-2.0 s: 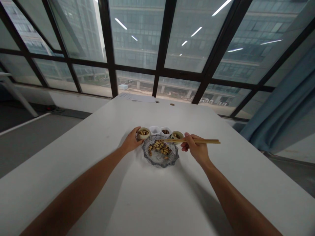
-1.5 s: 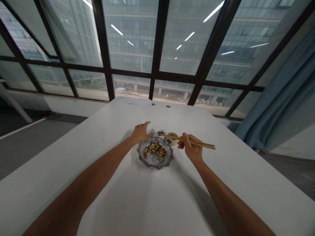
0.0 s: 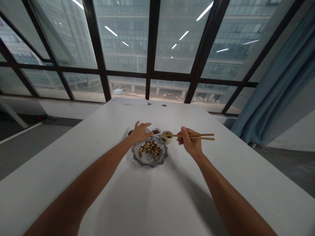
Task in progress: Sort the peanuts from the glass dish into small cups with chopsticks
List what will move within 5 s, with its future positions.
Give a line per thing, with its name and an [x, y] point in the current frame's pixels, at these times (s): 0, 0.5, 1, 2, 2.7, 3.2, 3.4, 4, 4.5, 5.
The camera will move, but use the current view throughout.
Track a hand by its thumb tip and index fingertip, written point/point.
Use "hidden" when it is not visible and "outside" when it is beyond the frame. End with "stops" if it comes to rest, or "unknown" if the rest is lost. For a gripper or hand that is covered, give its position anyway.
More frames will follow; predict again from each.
pair of wooden chopsticks: [186, 136] [175, 144] [177, 144] [179, 143] [186, 136] [169, 140] [165, 138] [170, 141] [164, 142] [165, 141]
left hand: [152, 133]/[151, 125] [134, 136]/[135, 130] [133, 136]/[133, 130] [133, 136]/[133, 131] [136, 139]/[133, 130] stops
right hand: [182, 127]/[177, 136] [163, 143]/[170, 152] [166, 139]/[172, 149] [169, 139]/[175, 148] [182, 127]/[179, 137] [163, 134]/[163, 142] [157, 132]/[158, 139] [160, 135]/[161, 144] [152, 138]/[157, 148] [155, 136]/[158, 145]

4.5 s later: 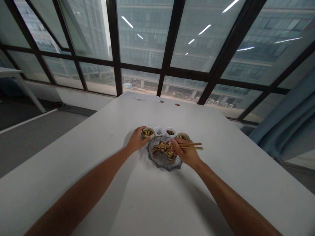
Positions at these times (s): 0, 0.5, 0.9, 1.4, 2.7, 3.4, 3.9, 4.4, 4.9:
pair of wooden chopsticks: [183, 146] [183, 145] [178, 145] [181, 143] [198, 140] [185, 136] [196, 146] [191, 148] [198, 148]
left hand: [149, 137]/[146, 128] [149, 137]/[146, 128] [149, 137]/[146, 128] [149, 137]/[146, 128] [160, 135]/[157, 123] [159, 136]/[159, 124] [157, 134]/[156, 126] [146, 135]/[144, 127] [148, 137]/[145, 128]
right hand: [170, 140]/[173, 150] [173, 138]/[174, 147] [166, 140]/[172, 150] [173, 136]/[175, 147] [203, 132]/[198, 140] [180, 129]/[178, 136] [189, 137]/[186, 147] [180, 142]/[181, 152] [197, 139]/[190, 146]

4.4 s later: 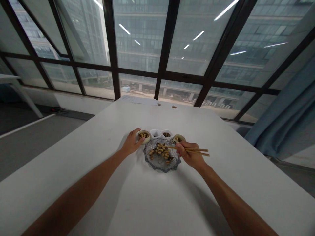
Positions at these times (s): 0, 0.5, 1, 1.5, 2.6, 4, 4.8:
pair of wooden chopsticks: [186, 149] [193, 149] [193, 150] [192, 161] [167, 137] [177, 146] [191, 145]
left hand: [143, 138]/[141, 130] [145, 139]/[142, 131] [145, 140]/[141, 130] [145, 141]/[140, 130] [145, 143]/[142, 131] [145, 142]/[142, 131] [156, 138]/[154, 125]
right hand: [176, 144]/[177, 153] [192, 140]/[186, 148] [198, 141]/[191, 148] [184, 155]/[181, 158] [162, 131]/[161, 139] [164, 140]/[169, 151] [187, 137]/[183, 145]

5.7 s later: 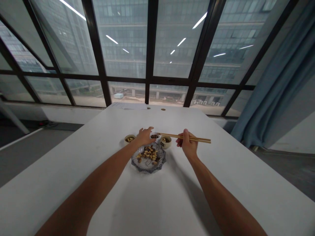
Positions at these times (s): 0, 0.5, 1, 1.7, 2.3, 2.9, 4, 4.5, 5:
pair of wooden chopsticks: [183, 138] [177, 140] [180, 142] [172, 145] [175, 142] [183, 139] [188, 137] [187, 136] [164, 140]
left hand: [155, 140]/[154, 129] [155, 140]/[155, 129] [149, 139]/[149, 131] [134, 142]/[134, 137] [133, 143]/[133, 136] [134, 144]/[130, 135] [141, 140]/[135, 129] [145, 141]/[145, 128] [145, 141]/[144, 129]
right hand: [185, 128]/[179, 136] [173, 134]/[171, 139] [170, 135]/[172, 147] [163, 139]/[166, 147] [167, 136]/[169, 144] [176, 132]/[174, 140] [184, 127]/[180, 135] [190, 127]/[183, 134] [158, 135]/[159, 142]

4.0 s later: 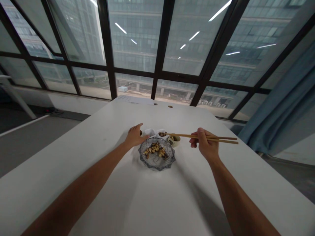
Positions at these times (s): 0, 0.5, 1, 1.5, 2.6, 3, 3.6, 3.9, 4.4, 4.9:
pair of wooden chopsticks: [201, 138] [200, 137] [174, 139] [186, 149] [185, 153] [186, 151] [181, 152] [182, 152] [198, 147] [210, 146]
left hand: [148, 136]/[142, 125] [152, 138]/[152, 125] [151, 138]/[151, 125] [150, 137]/[149, 128] [141, 139]/[138, 130] [139, 139]/[135, 129] [139, 140]/[135, 129] [139, 140]/[135, 129] [142, 135]/[136, 124] [176, 144]/[175, 131]
right hand: [199, 128]/[192, 135] [204, 128]/[195, 134] [168, 132]/[168, 140] [173, 145]/[178, 155] [179, 145]/[177, 154] [189, 142]/[183, 150] [186, 143]/[180, 151] [188, 143]/[181, 151] [206, 140]/[193, 145] [217, 138]/[205, 144]

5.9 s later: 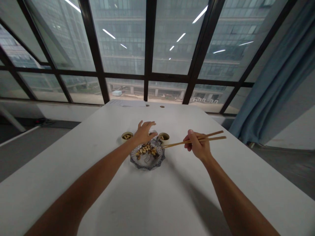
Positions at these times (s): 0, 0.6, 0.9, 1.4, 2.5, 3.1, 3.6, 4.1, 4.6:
pair of wooden chopsticks: [194, 140] [168, 149] [176, 148] [174, 146] [173, 164] [177, 150] [184, 144] [181, 141] [181, 144]
left hand: [156, 134]/[156, 125] [130, 139]/[129, 133] [130, 141]/[128, 132] [130, 141]/[129, 133] [131, 143]/[126, 131] [131, 142]/[123, 129] [154, 139]/[151, 126] [155, 137]/[154, 124] [154, 137]/[151, 127]
right hand: [187, 129]/[184, 142] [160, 145]/[163, 152] [166, 142]/[166, 151] [171, 138]/[169, 146] [163, 161]/[161, 160] [176, 142]/[170, 148] [187, 135]/[179, 141] [186, 134]/[178, 139] [175, 134]/[174, 146]

